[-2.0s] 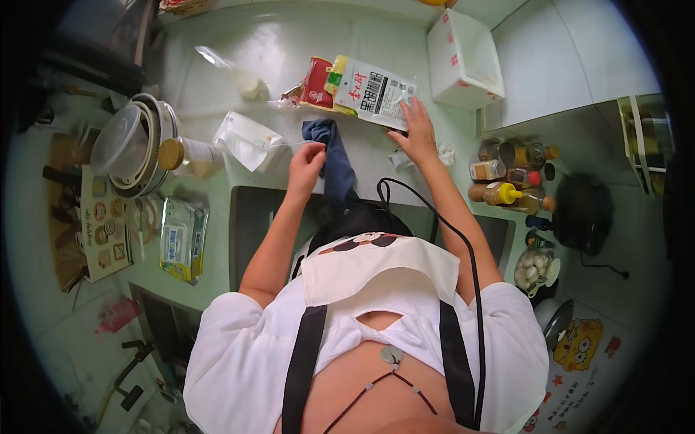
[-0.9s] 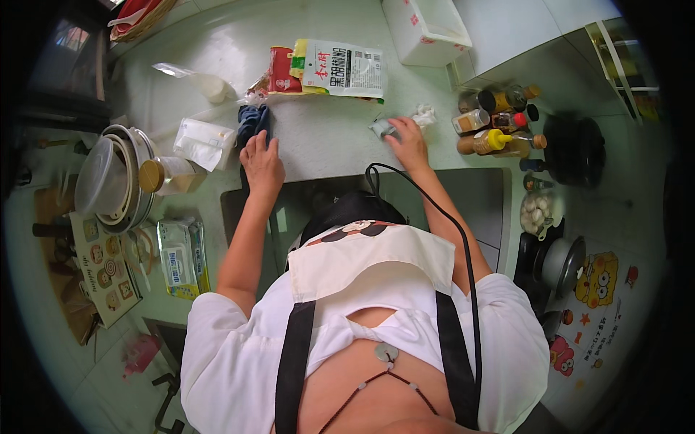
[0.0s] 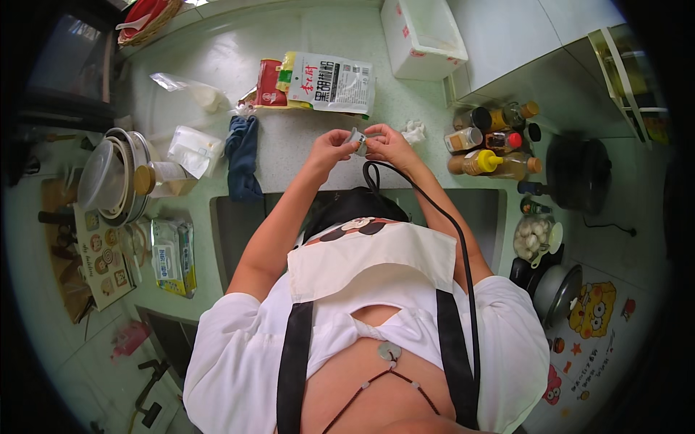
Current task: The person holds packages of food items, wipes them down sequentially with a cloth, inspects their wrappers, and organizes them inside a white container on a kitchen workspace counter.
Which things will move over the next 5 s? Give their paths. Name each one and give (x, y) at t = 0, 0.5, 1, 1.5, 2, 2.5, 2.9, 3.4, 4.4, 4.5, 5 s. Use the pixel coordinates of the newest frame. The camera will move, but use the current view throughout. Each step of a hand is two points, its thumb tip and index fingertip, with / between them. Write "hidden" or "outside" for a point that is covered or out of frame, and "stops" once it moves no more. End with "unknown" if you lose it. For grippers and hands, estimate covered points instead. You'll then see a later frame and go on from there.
small gray-white sachet: (357, 141) (350, 147) (327, 159) (258, 251) (314, 351) (316, 358) (306, 385) hidden hidden hidden hidden
left hand: (356, 143)/(354, 138) (349, 146)/(346, 146) (328, 157)/(323, 158) (262, 243)/(258, 237) (310, 350)/(309, 345) (311, 356)/(310, 351) (310, 380)/(307, 374) (304, 356)/(300, 352) (278, 207)/(278, 198) (274, 190)/(275, 181) (296, 120)/(299, 113)
right hand: (367, 138)/(364, 138) (357, 145)/(359, 144) (337, 149)/(338, 150) (306, 193)/(303, 194) (295, 306)/(294, 306) (317, 332)/(315, 331) (323, 352)/(321, 350) (323, 331)/(319, 328) (360, 126)/(362, 103) (354, 116)/(355, 90) (366, 116)/(369, 94)

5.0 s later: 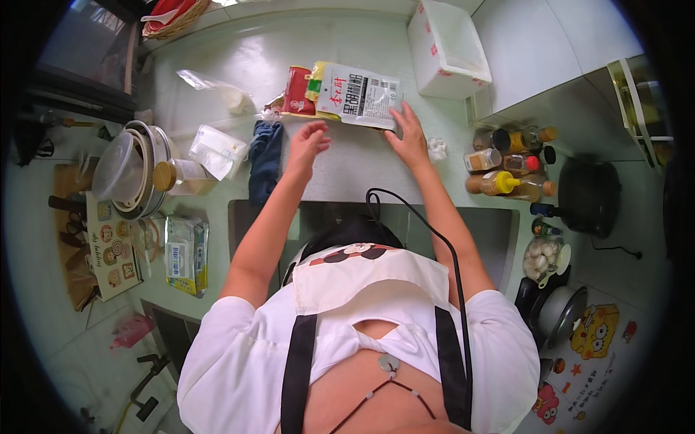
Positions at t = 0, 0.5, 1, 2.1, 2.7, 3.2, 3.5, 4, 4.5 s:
crumpled white wipe: (437, 149) (427, 169) (423, 179) (360, 172) (343, 159) (371, 166) (395, 157) (367, 152) (351, 161)
white black-pepper powder packet: (359, 95) (355, 96) (391, 110) (368, 164) (369, 166) (369, 186) (374, 182) (370, 183) (376, 184)
left hand: (321, 131)/(324, 124) (323, 98)/(309, 93) (370, 118)/(364, 116) (331, 167)/(331, 156) (354, 200)/(353, 178) stops
right hand: (389, 131)/(393, 109) (420, 188)/(419, 171) (420, 188)/(419, 171) (367, 175)/(359, 162) (352, 162)/(343, 153) (377, 170)/(373, 161) (395, 160)/(395, 151) (370, 156)/(369, 149) (350, 165)/(349, 153)

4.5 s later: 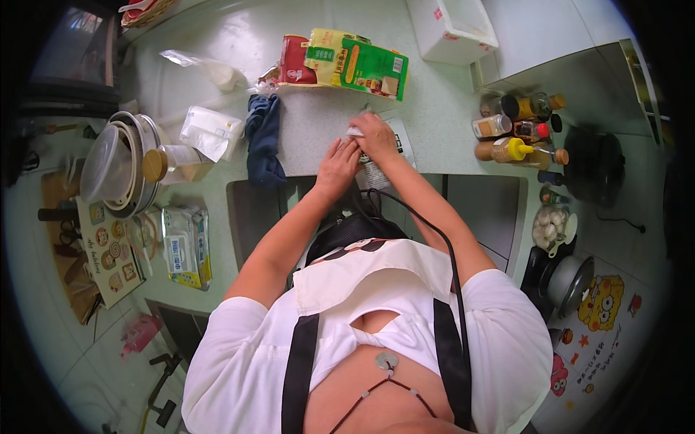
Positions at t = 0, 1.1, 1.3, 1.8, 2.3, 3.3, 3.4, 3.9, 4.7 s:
crumpled white wipe: (356, 130) (389, 114) (352, 130) (357, 133) (357, 127) (373, 150) (377, 144) (369, 108) (380, 111)
right hand: (354, 135)/(352, 122) (388, 117)/(391, 111) (353, 131)/(354, 126) (357, 130)/(362, 125) (359, 126)/(364, 120) (382, 157)/(377, 141) (385, 149)/(380, 136) (373, 112)/(374, 105) (390, 114)/(389, 107)

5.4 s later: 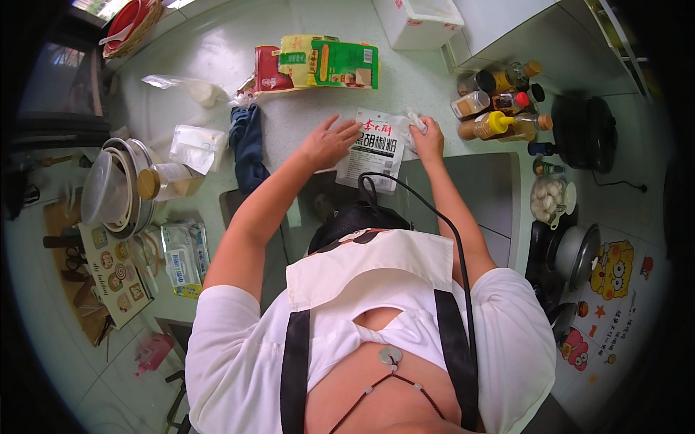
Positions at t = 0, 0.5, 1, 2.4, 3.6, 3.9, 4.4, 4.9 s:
crumpled white wipe: (416, 122) (362, 142) (371, 125) (387, 109) (372, 104) (326, 119) (336, 128) (372, 136)
white black-pepper powder packet: (372, 150) (341, 131) (348, 136) stops
left hand: (346, 153)/(357, 133) (338, 161)/(329, 148) (327, 164)/(327, 147) (324, 161)/(322, 143) (325, 162)/(323, 144) (326, 161)/(325, 145) (325, 161)/(324, 144) (320, 162)/(322, 145)
right hand: (411, 127)/(419, 120) (373, 143)/(372, 132) (380, 124)/(373, 115) (396, 108)/(388, 100) (380, 106)/(376, 101) (339, 120)/(333, 111) (353, 124)/(348, 120) (387, 142)/(378, 131)

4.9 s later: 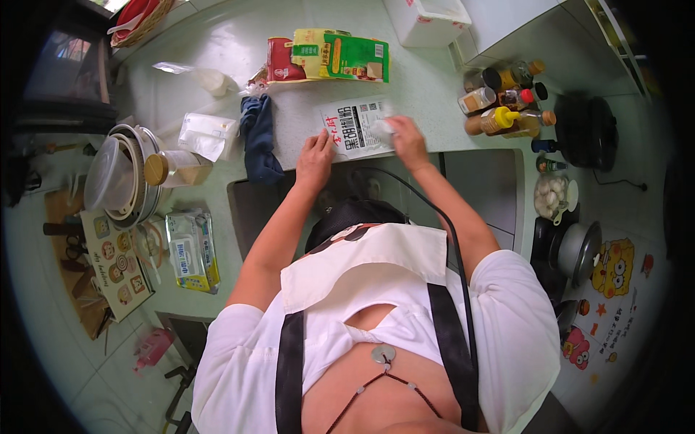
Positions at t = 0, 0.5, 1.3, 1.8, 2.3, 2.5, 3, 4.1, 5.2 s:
crumpled white wipe: (381, 129) (411, 130) (393, 142) (393, 151) (399, 141) (412, 146) (408, 142) (424, 115) (386, 113)
left hand: (329, 154)/(331, 137) (332, 152)/(329, 139) (337, 151)/(328, 112) (338, 156)/(326, 113) (339, 154)/(327, 114) (340, 152)/(325, 112) (321, 183)/(328, 155) (326, 144)/(327, 142) (318, 147)/(315, 139)
right hand: (396, 135)/(387, 125) (416, 139)/(410, 128) (403, 146)/(391, 137) (403, 150)/(394, 142) (407, 153)/(397, 142) (420, 159)/(410, 146) (406, 162)/(389, 148) (420, 118)/(425, 104) (386, 118)/(387, 102)

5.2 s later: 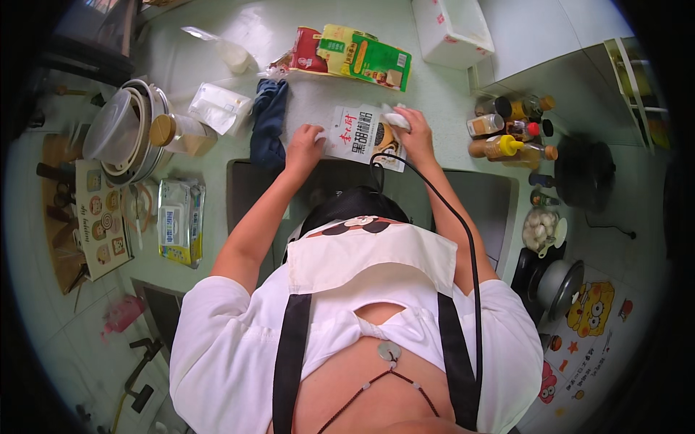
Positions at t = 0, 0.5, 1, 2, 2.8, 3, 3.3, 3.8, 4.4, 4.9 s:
crumpled white wipe: (396, 120) (337, 142) (334, 127) (347, 97) (352, 118) (385, 99) (351, 137) (346, 133) (342, 133) (379, 139)
left hand: (324, 142)/(322, 133) (333, 171)/(339, 155) (333, 172)/(340, 153) (330, 176)/(340, 154) (328, 177)/(339, 154) (329, 177)/(339, 155) (332, 165)/(339, 155) (320, 118)/(340, 119) stops
right hand: (396, 126)/(399, 110) (342, 146)/(340, 139) (343, 128)/(342, 123) (344, 100)/(347, 94) (357, 120)/(361, 115) (382, 101)/(386, 98) (363, 138)/(364, 133) (346, 138)/(349, 132) (340, 138)/(341, 133) (377, 139)/(378, 133)

